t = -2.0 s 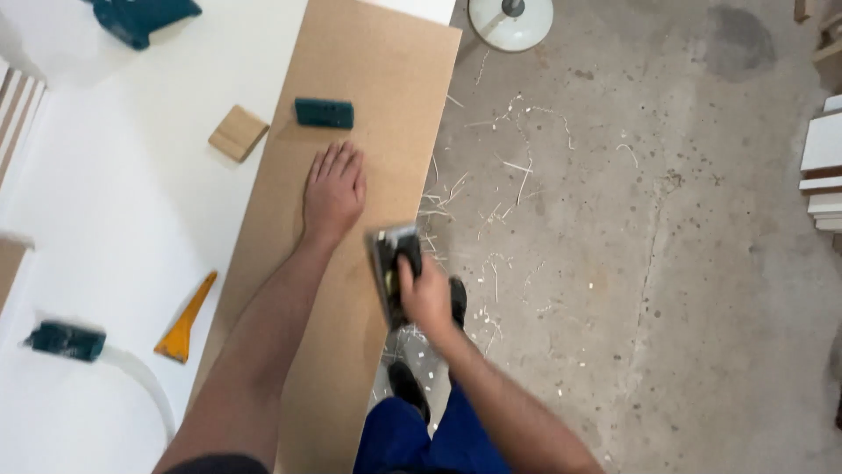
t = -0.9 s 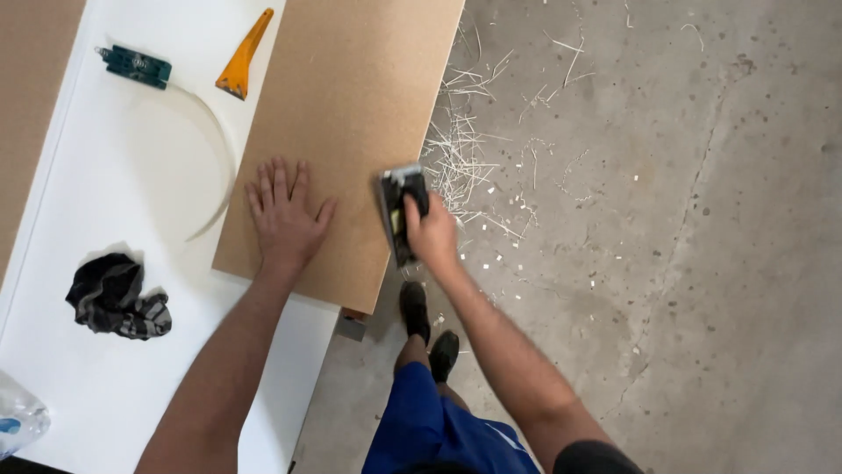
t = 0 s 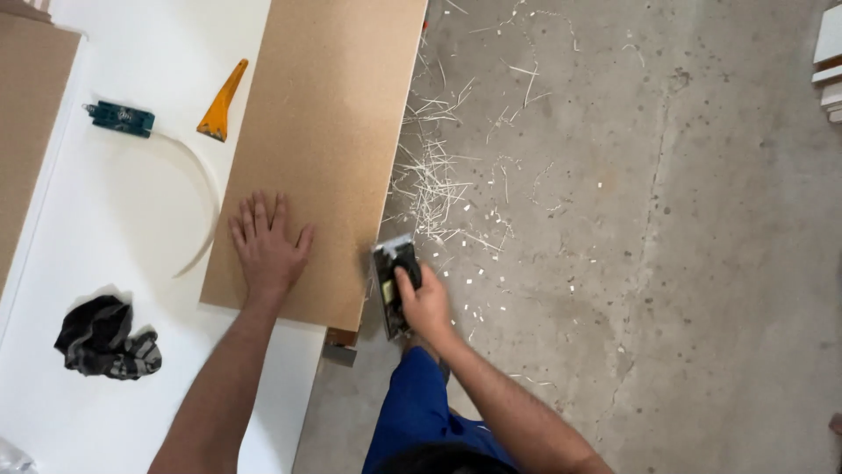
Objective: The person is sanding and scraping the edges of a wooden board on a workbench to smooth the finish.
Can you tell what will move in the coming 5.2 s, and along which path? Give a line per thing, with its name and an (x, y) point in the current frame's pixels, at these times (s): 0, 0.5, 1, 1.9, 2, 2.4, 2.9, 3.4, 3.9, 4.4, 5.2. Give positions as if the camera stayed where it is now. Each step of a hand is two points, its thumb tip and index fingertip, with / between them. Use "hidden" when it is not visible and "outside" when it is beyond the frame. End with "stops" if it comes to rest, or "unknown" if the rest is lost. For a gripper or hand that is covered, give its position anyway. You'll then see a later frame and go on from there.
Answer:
black hand sanding block: (397, 286) (409, 149) (420, 77) outside outside outside outside stops
orange scraper: (220, 108) (220, 108) (220, 108) (220, 108) (220, 108) (220, 108) (242, 97) outside outside outside outside
left hand: (311, 230)/(281, 201) (314, 166)/(294, 149) (368, 6)/outside (387, 12)/outside (388, 9)/outside (382, 13)/outside (253, 124)/(235, 116) outside/(409, 4) (375, 11)/(325, 23) (382, 31)/(327, 54) (383, 35)/(329, 56)
right hand: (395, 275)/(407, 290) (409, 127)/(414, 149) (425, 57)/(430, 77) outside outside outside (431, 76)/(437, 82) (434, 1)/outside outside outside outside

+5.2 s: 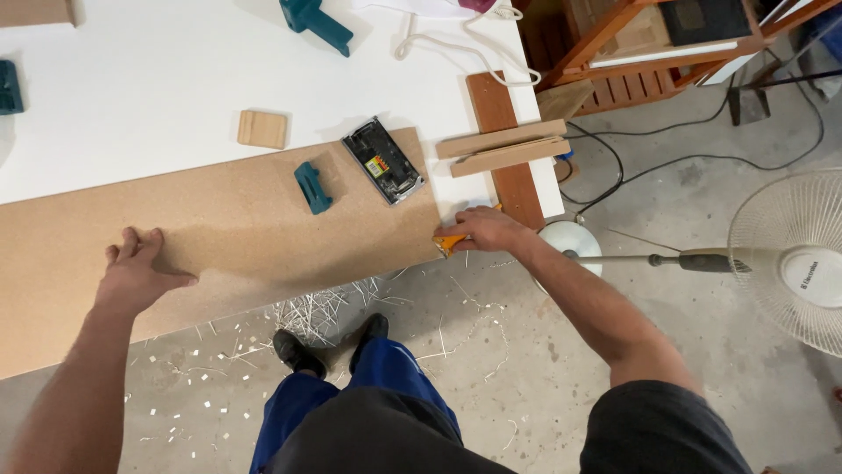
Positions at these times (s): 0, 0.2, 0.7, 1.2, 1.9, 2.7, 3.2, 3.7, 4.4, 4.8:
orange scraper: (454, 241) (441, 243) (383, 271) (312, 285) (249, 306) (189, 331) (116, 347) (28, 368) outside outside
left hand: (194, 281)/(161, 236) (193, 280)/(159, 235) (192, 279)/(159, 231) (189, 279)/(161, 234) (3, 326)/outside (11, 319)/outside (7, 323)/outside outside outside outside
right hand: (453, 251)/(434, 235) (440, 254)/(424, 237) (382, 282)/(370, 258) (321, 296)/(310, 268) (270, 309)/(267, 281) (212, 334)/(204, 304) (146, 350)/(139, 318) (65, 371)/(59, 338) outside outside

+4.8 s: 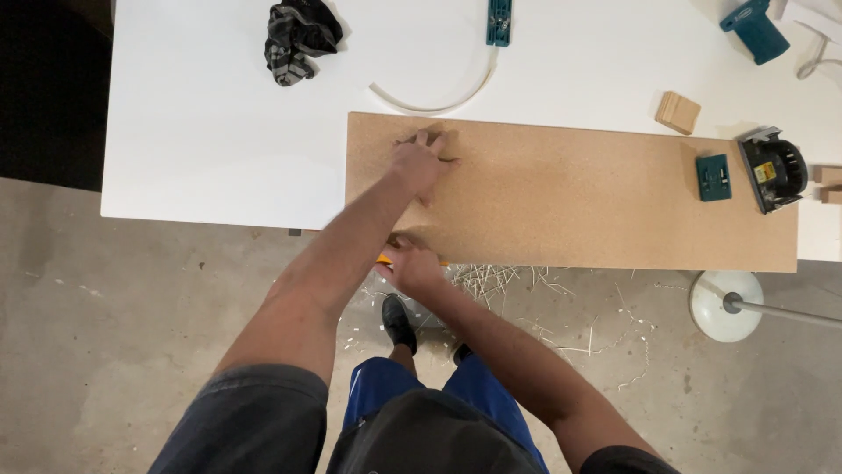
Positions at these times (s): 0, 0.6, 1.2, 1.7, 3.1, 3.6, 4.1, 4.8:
black hand sanding block: (772, 170) (772, 170) (772, 170) (772, 170) (772, 170) (760, 162) (770, 237) (465, 371)
orange scraper: (388, 259) (384, 262) (373, 267) (418, 295) (593, 98) (593, 86) stops
left hand: (426, 203)/(458, 164) (425, 204)/(455, 165) (423, 193)/(437, 162) (397, 285)/(393, 285) unknown
right hand: (375, 266)/(378, 248) (370, 267)/(379, 256) (366, 280)/(370, 250) (419, 305)/(425, 282) (590, 112)/(591, 107) (745, 173)/(766, 160) (764, 247)/(744, 238) (484, 373)/(470, 369)

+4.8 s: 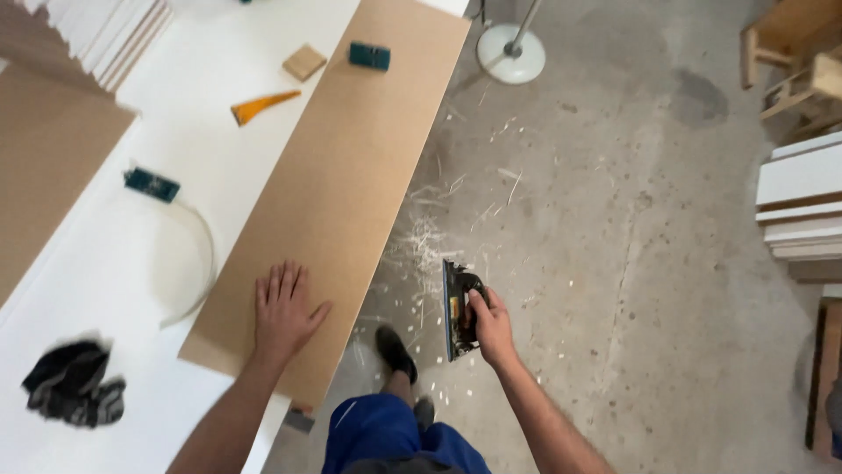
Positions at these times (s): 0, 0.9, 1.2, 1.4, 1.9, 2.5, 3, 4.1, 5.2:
black hand sanding block: (462, 309) (344, 363) (346, 335) (333, 365) (347, 317) (343, 302) (321, 362) (359, 297) (393, 183)
left hand: (330, 301)/(304, 266) (309, 292)/(296, 262) (308, 292)/(297, 263) (306, 291)/(295, 261) (307, 290)/(296, 261) (295, 286)/(295, 264) (294, 284)/(297, 262) (309, 307)/(297, 264) (298, 301)/(298, 270)
right hand: (472, 291)/(467, 301) (359, 343)/(366, 348) (359, 323)/(369, 329) (352, 343)/(360, 347) (362, 311)/(372, 315) (347, 300)/(360, 305) (331, 345)/(346, 351) (375, 287)/(381, 294) (396, 181)/(406, 188)

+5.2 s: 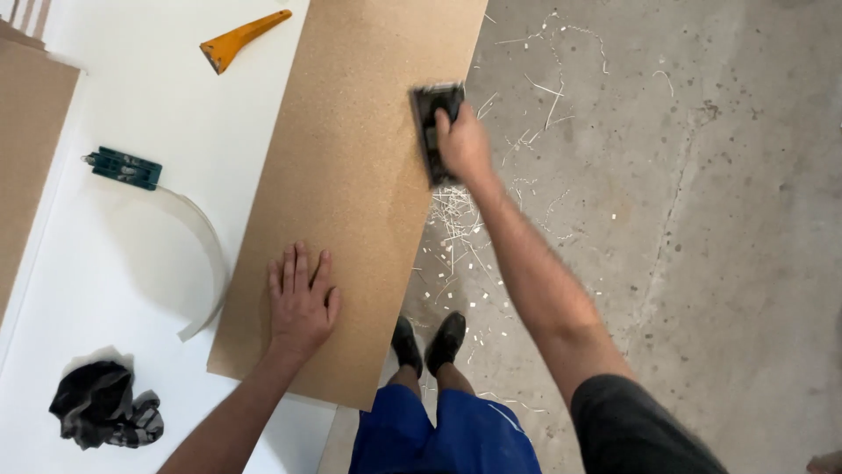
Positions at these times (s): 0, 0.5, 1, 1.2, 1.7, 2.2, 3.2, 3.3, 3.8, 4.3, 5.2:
black hand sanding block: (439, 134) (450, 162) (476, 80) (460, 135) (431, 182) (423, 181) (469, 101) (468, 97) (488, 18) (470, 67) outside
left hand: (334, 288)/(329, 252) (332, 256)/(321, 238) (411, 45)/(376, 9) (413, 47)/(378, 9) (407, 47)/(377, 8) (401, 46)/(378, 15) (415, 70)/(388, 15) (413, 72)/(387, 14) (413, 75)/(391, 11) (413, 69)/(388, 20) (414, 74)/(392, 20)
right hand: (439, 127)/(450, 134) (458, 155)/(455, 166) (487, 68)/(483, 85) (469, 122)/(469, 134) (436, 178)/(443, 177) (418, 178)/(432, 186) (481, 72)/(479, 85) (483, 66)/(482, 81) outside/(502, 7) (470, 42)/(480, 59) outside

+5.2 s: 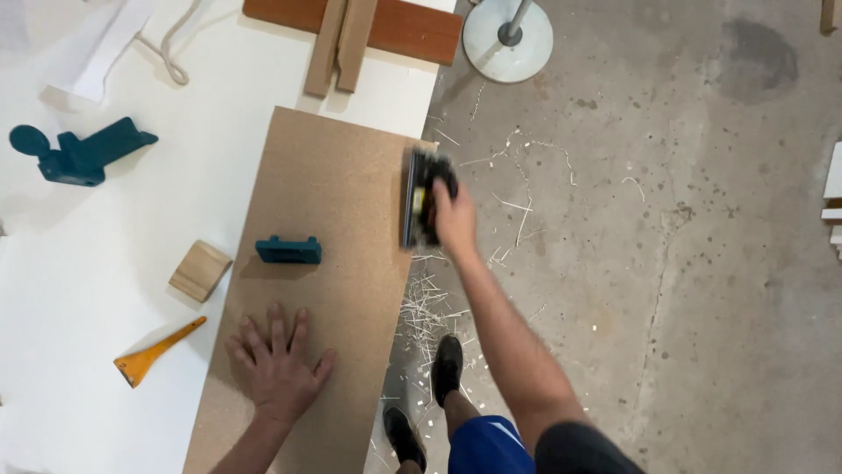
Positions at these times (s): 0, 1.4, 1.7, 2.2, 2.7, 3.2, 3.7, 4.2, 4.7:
black hand sanding block: (426, 198) (393, 286) (412, 190) (427, 208) (427, 220) (425, 170) (413, 226) (361, 444) outside
left hand: (332, 352)/(303, 311) (332, 346)/(303, 309) (331, 349)/(304, 312) (331, 350)/(302, 312) (331, 349)/(302, 311) (332, 344)/(303, 310) (305, 340)/(299, 310) stops
right hand: (440, 185)/(438, 193) (388, 265)/(406, 263) (408, 185)/(422, 187) (441, 197)/(436, 209) (434, 189)/(433, 197) (421, 161)/(429, 166) (407, 222)/(417, 225) (377, 429)/(381, 427) outside

